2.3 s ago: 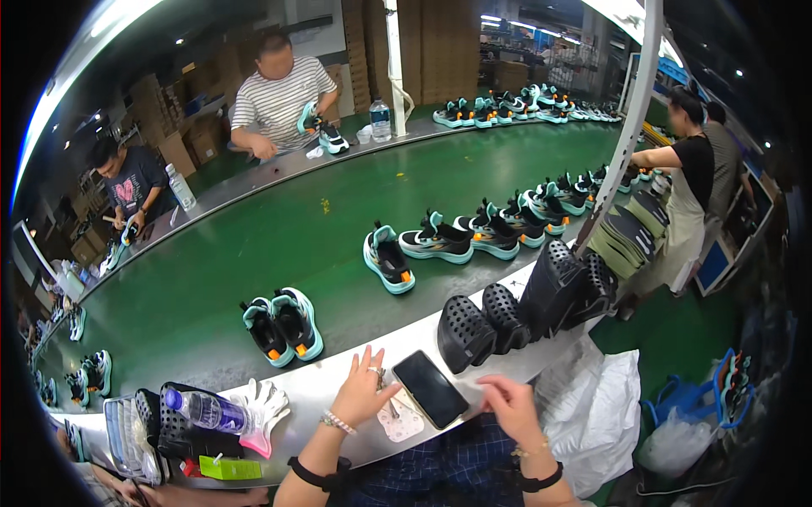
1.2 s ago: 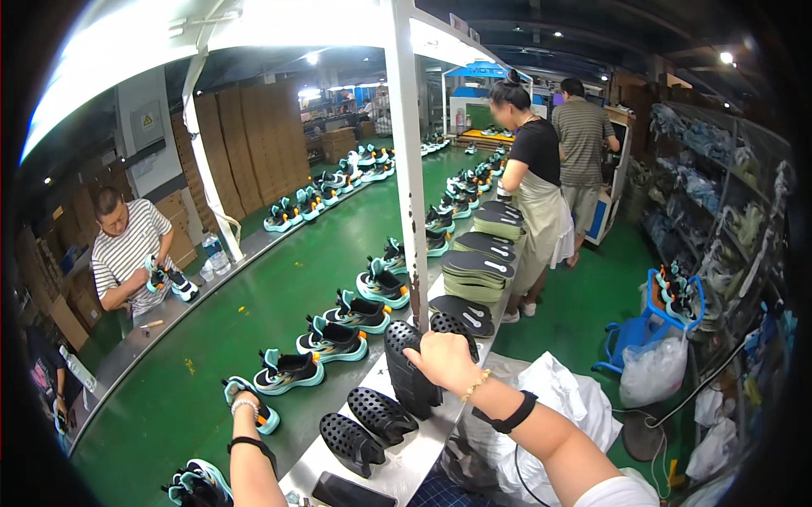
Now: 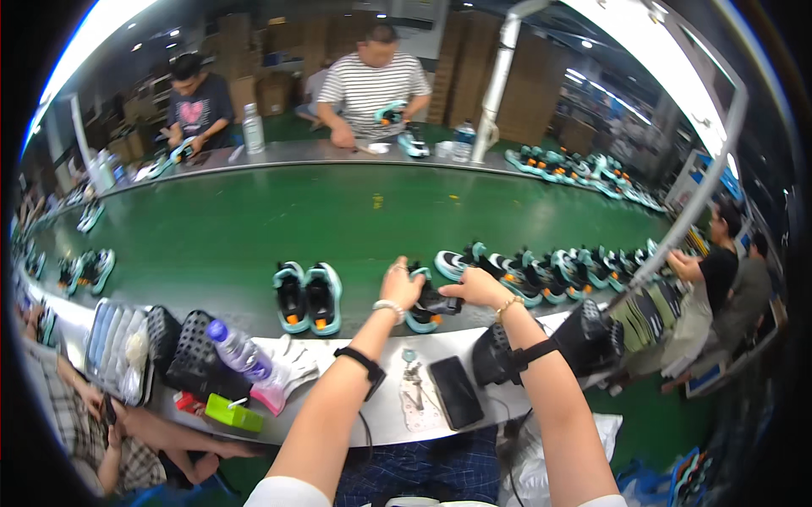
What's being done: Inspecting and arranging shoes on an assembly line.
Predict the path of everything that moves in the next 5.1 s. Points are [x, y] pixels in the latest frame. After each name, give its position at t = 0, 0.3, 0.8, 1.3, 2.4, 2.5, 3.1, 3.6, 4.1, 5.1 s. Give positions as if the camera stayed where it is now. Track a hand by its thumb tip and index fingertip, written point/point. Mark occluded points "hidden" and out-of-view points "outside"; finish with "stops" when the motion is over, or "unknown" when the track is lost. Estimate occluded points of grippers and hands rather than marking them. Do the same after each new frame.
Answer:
black and teal sneaker: [420, 304] [416, 303] [402, 300] [415, 292] [360, 279] stops
black and teal sneaker: [463, 265] [463, 265] [463, 265] [463, 265] [444, 272] [438, 283] [418, 289] [412, 287] [402, 298] [399, 293]
black perforated shoe insert: [438, 302] [419, 299] hidden hidden hidden hidden hidden hidden hidden hidden
black perforated shoe insert: [614, 338] [614, 338] [614, 338] [614, 338] [614, 338] [614, 338] [612, 335] [613, 337] [617, 335] [407, 292]
left hand: [419, 275]/[409, 261] [413, 272]/[404, 276] [402, 273]/[395, 279] [423, 299]/[415, 283] [455, 283]/[456, 280] [442, 290]/[439, 290] [422, 288]/[420, 285] [416, 286]/[416, 277] [409, 300]/[405, 300] [407, 323]/[407, 309]
right hand: [442, 292]/[468, 293] [414, 289]/[432, 292] [404, 285]/[409, 292] [404, 324]/[419, 314] [606, 350]/[622, 342] [600, 355]/[620, 342] [601, 357]/[620, 343] [598, 356]/[618, 344] [611, 349]/[629, 342] [416, 299]/[433, 291]

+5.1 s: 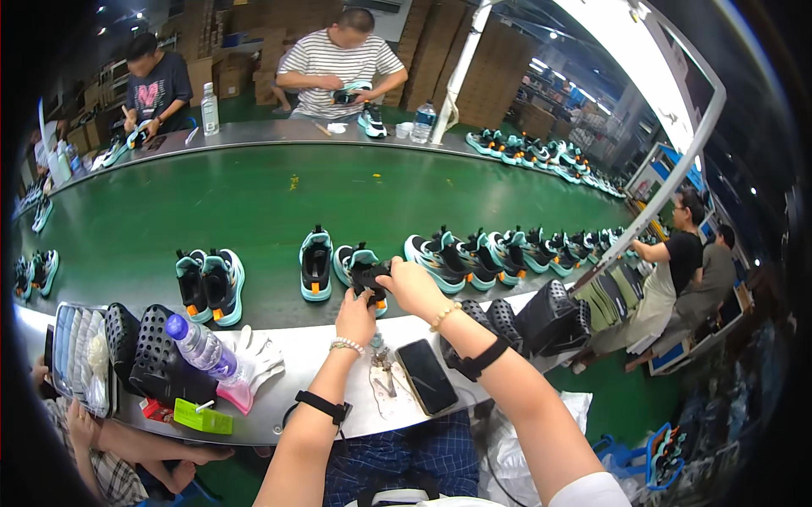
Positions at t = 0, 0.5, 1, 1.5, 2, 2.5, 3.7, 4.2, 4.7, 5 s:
black and teal sneaker: [360, 276] [350, 276] [347, 271] [274, 261] stops
black and teal sneaker: [434, 262] [434, 262] [434, 262] [434, 262] [399, 270] [368, 272] [371, 254] [371, 276] [360, 279] [355, 275]
black perforated shoe insert: [553, 307] [553, 307] [553, 307] [551, 306] [548, 306] [549, 301] [550, 296] [500, 268] [371, 278] hidden
left hand: [370, 308]/[369, 292] [362, 311]/[362, 298] [361, 310]/[355, 298] [395, 276]/[404, 257] [411, 279]/[409, 279] [380, 272]/[374, 265] [383, 288]/[378, 272] [375, 255]/[362, 231] [350, 254]/[351, 256] [351, 263]/[348, 269]
right hand: [380, 281]/[396, 273] [356, 286]/[363, 280] [349, 281]/[354, 277] [554, 285]/[569, 274] [548, 301]/[557, 314] [543, 301]/[551, 312] [542, 295]/[551, 304] [508, 270]/[523, 273] [366, 267]/[379, 266] [359, 274]/[361, 280]

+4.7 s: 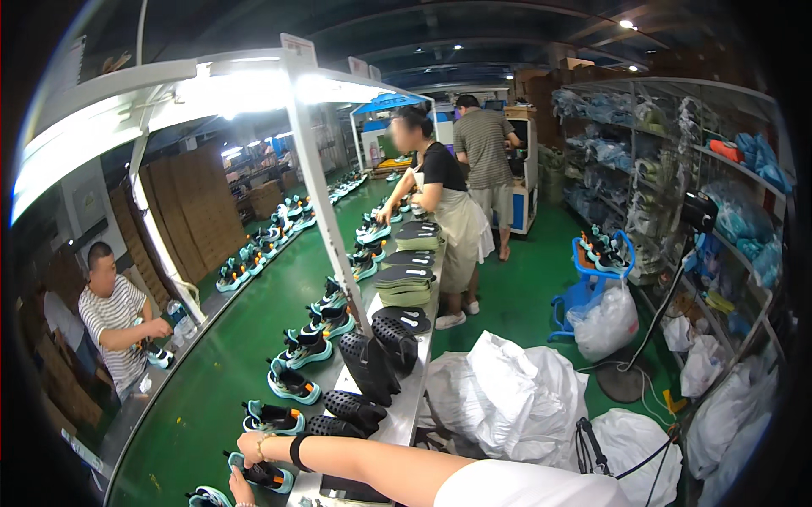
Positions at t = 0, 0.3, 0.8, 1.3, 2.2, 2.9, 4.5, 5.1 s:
black and teal sneaker: [263, 473] [258, 475] [265, 471] [266, 472] [258, 478] [250, 491] stops
black and teal sneaker: [274, 418] [274, 418] [274, 418] [274, 418] [274, 418] [256, 440] [262, 464] [255, 472]
black perforated shoe insert: hidden hidden [390, 330] [390, 330] [390, 330] hidden [355, 374] [250, 469]
left hand: [237, 468]/[241, 466] [242, 473]/[248, 476] [242, 471]/[254, 477] [266, 470]/[238, 465] [251, 479]/[220, 471] [292, 424]/[273, 423] [290, 477]/[293, 478] [272, 485]/[273, 485]
right hand: [250, 467]/[255, 457] [254, 474]/[261, 475] [250, 474]/[262, 471] [336, 430]/[338, 426] [392, 343]/[401, 316] [447, 303]/[454, 290] [363, 372]/[360, 355] [249, 467]/[251, 450]

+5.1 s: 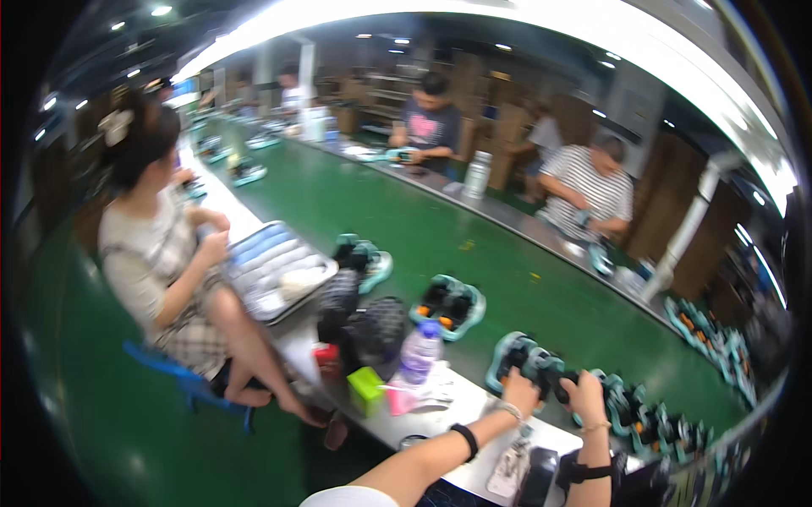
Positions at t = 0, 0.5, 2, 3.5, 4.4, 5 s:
black and teal sneaker: [540, 376] [544, 365] [483, 342] stops
black and teal sneaker: [606, 401] [606, 401] [573, 388] [535, 386] stops
black perforated shoe insert: hidden hidden [660, 470] [650, 475] [583, 423] [541, 374]
left hand: [533, 395]/[530, 394] [531, 388]/[524, 395] [591, 389]/[586, 387] [555, 375]/[551, 374] [549, 374]/[551, 366] [544, 363]/[538, 357]
right hand: [565, 383]/[578, 384] [540, 378]/[549, 371] outside [654, 483]/[658, 495] [583, 424]/[597, 434] [538, 376]/[548, 384]

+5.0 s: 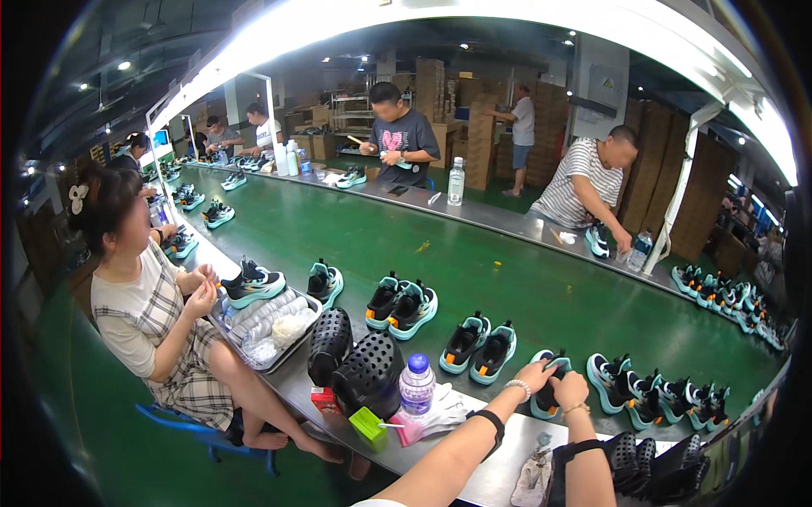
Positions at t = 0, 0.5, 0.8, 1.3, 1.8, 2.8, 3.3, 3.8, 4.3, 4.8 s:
black and teal sneaker: [548, 384] [544, 383] [546, 382] [539, 378] [519, 374] [498, 363] stops
black and teal sneaker: [609, 382] [609, 382] [609, 382] [609, 382] [609, 382] [546, 383] [534, 382] [530, 377] [538, 380] [538, 383]
black perforated shoe insert: hidden hidden hidden hidden [700, 474] [696, 476] [697, 474] [702, 475] [672, 424] [551, 377]
left hand: [556, 365]/[549, 359] [549, 364]/[542, 359] [557, 384]/[550, 357] [543, 386]/[538, 356] [527, 379]/[527, 355] [569, 397]/[562, 394] [548, 389]/[545, 385] [534, 395]/[531, 392] [555, 394]/[552, 394] [530, 403]/[539, 390]
right hand: [552, 380]/[564, 385] [547, 375]/[552, 380] [537, 405]/[549, 407] [519, 425]/[537, 405] unknown

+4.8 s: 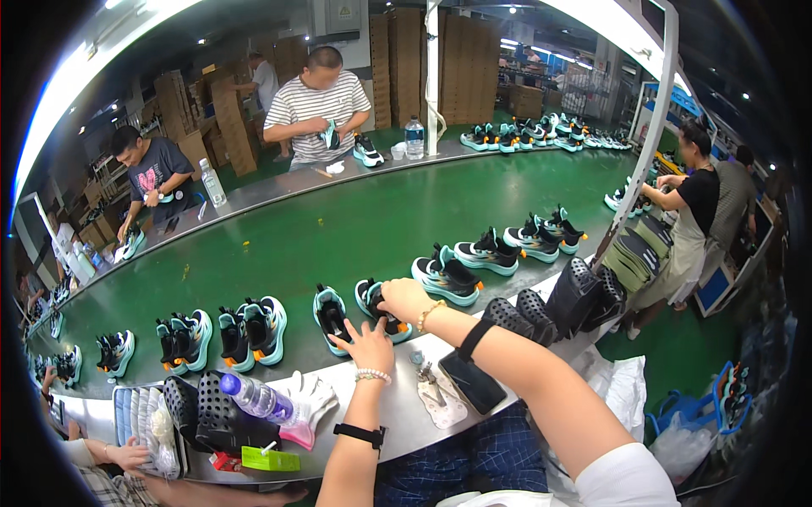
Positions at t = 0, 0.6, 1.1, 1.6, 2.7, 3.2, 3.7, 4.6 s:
black and teal sneaker: [332, 319] [332, 319] [332, 319] [319, 313] [290, 324] stops
black and teal sneaker: [383, 311] [389, 306] [381, 308] [354, 299] [329, 312] stops
black and teal sneaker: [445, 276] [445, 276] [445, 276] [445, 276] [407, 303] [406, 302] [401, 300] [389, 308]
black perforated shoe insert: [575, 281] [575, 281] [575, 281] [575, 281] [577, 281] [576, 283] [590, 262] [399, 308]
left hand: [381, 337]/[380, 320] [381, 340]/[381, 328] [384, 333]/[377, 322] [352, 315]/[346, 304] [414, 293]/[410, 295] [403, 284]/[396, 279] [418, 315]/[413, 316] [386, 287]/[376, 286]
right hand: [383, 307]/[392, 299] [384, 307]/[388, 306] [382, 310]/[384, 304] [419, 317]/[412, 307] [584, 287]/[599, 291] [593, 289]/[601, 287] [598, 269]/[613, 274] [399, 299]/[425, 305]

